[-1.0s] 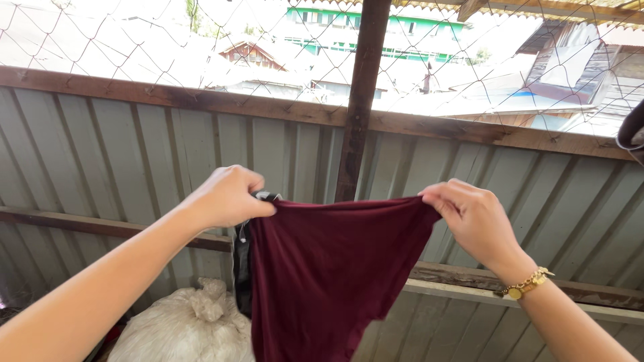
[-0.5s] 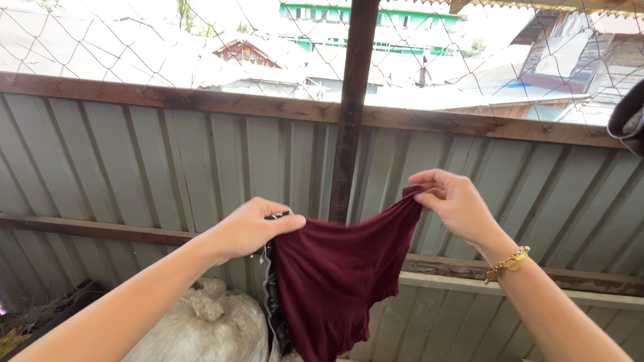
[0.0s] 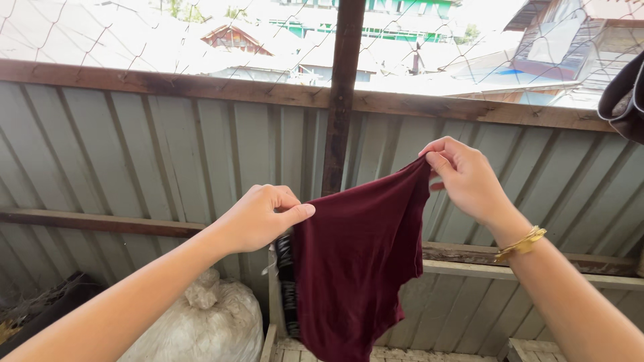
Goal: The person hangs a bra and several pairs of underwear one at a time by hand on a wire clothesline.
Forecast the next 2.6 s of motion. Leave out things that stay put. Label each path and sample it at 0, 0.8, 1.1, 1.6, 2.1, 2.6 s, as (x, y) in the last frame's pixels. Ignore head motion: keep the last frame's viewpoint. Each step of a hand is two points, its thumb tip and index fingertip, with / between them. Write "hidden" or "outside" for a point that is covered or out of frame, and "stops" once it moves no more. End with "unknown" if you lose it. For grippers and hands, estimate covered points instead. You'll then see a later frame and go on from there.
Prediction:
maroon underwear with black waistband: (350, 261) (369, 297) (375, 292) (306, 278) (339, 249) (393, 216)
left hand: (310, 212)/(295, 224) (341, 276)/(341, 281) (316, 272)/(311, 268) (336, 200)/(331, 196) (330, 147)/(326, 143) (337, 98)/(341, 94)
right hand: (428, 156)/(420, 159) (421, 193)/(420, 193) (423, 240)/(417, 233) (414, 259)/(408, 262) (383, 253)/(369, 246) (482, 147)/(467, 155)

